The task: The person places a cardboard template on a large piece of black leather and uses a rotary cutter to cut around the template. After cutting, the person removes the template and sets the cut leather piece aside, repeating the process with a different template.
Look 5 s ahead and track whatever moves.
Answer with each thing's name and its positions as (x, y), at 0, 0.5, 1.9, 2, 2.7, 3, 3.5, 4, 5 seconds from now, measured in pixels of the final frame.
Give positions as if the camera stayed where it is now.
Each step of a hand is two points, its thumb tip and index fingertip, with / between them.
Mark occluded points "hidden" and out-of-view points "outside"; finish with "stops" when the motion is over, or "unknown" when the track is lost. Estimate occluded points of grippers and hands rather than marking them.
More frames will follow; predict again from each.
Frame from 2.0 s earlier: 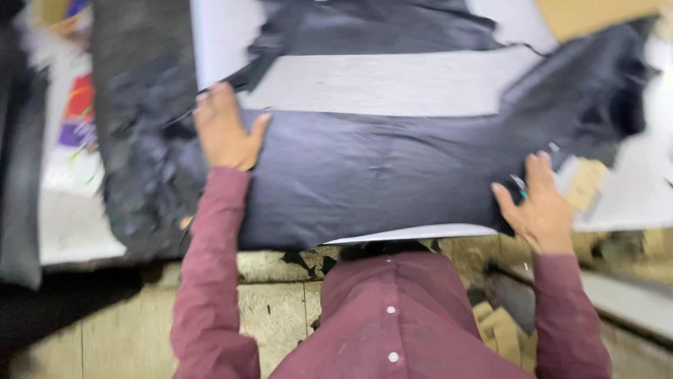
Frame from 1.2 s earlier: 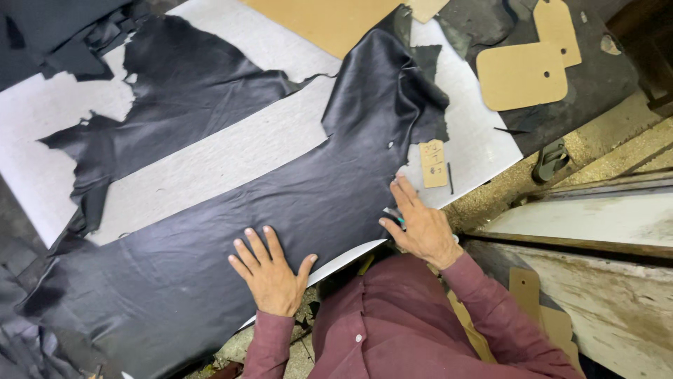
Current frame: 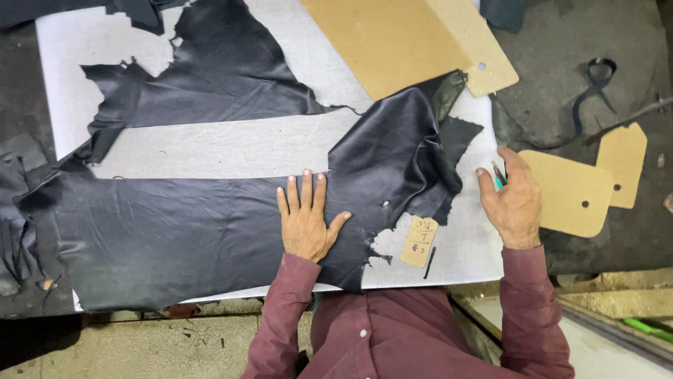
long cardboard template: (389, 34) (389, 34) (510, 61) (500, 88) (517, 293) outside outside outside outside
teal-handled cutter: (498, 179) (496, 127) hidden hidden hidden outside outside outside outside
left hand: (349, 214)/(319, 176) (394, 243)/(370, 196) (369, 216)/(334, 179) (378, 227)/(346, 188) (375, 345)/(386, 314) (312, 353)/(308, 323) (297, 366)/(290, 335) (277, 350)/(269, 326) (273, 352)/(283, 338)
right hand: (480, 170)/(501, 148) (480, 121)/(498, 99) (597, 115)/(583, 122) (582, 172)/(575, 174) (576, 309)/(576, 311) outside outside outside (385, 368)/(390, 365)

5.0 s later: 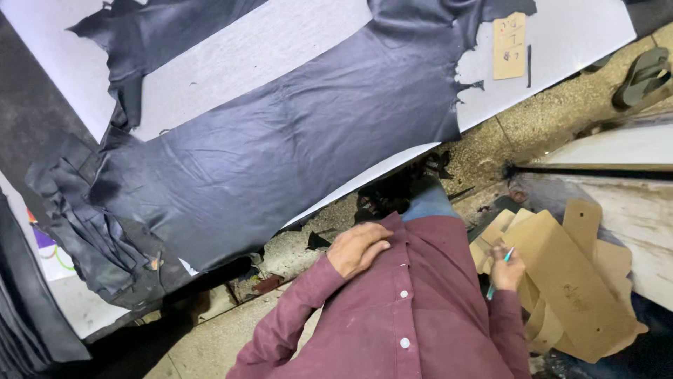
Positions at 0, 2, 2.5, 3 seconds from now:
teal-handled cutter: (502, 268) hidden hidden (510, 24)

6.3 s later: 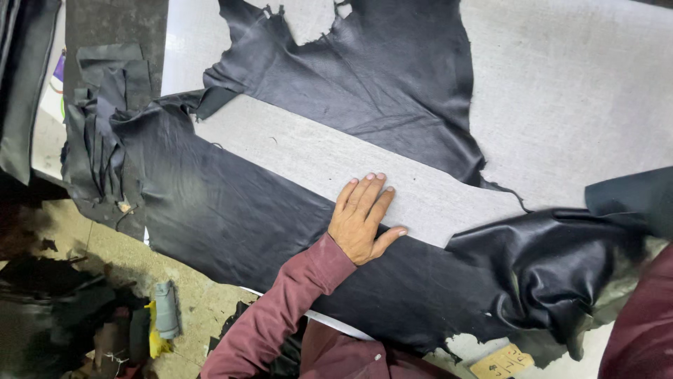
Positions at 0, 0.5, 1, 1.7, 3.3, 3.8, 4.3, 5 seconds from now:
notched cardboard template: hidden hidden (625, 373) (356, 340) (391, 263) (402, 272) (398, 264) (384, 251)
dark cut leather panel: hidden hidden (630, 310) (352, 375) hidden hidden hidden hidden
teal-handled cutter: hidden hidden outside outside (415, 355) (407, 361) (403, 352) (364, 294)
left hand: (406, 229)/(390, 189) (408, 221)/(395, 182) outside/(460, 329) (278, 326)/(301, 318) (320, 271)/(295, 220) unknown

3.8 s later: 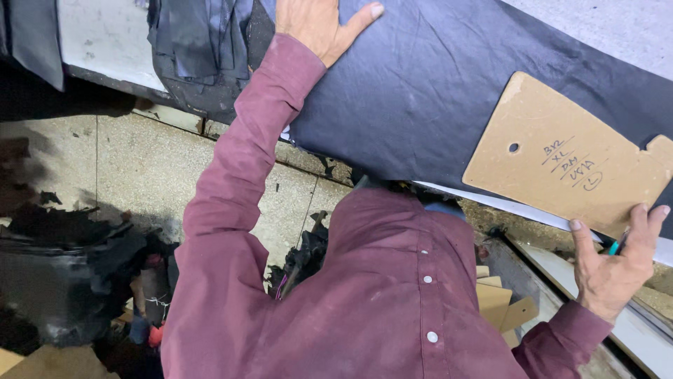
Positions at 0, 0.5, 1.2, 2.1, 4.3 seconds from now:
large black leather hide: (484, 68) (484, 68) (484, 68) (484, 68) (491, 121)
notched cardboard template: (568, 160) (568, 150) (561, 133) (458, 108) (327, 131)
teal-handled cutter: (615, 246) (614, 237) (567, 177) (431, 153) hidden
right hand: (571, 223)/(636, 210) (569, 217)/(627, 202) (529, 164)/(577, 140) (401, 151)/(434, 114) outside

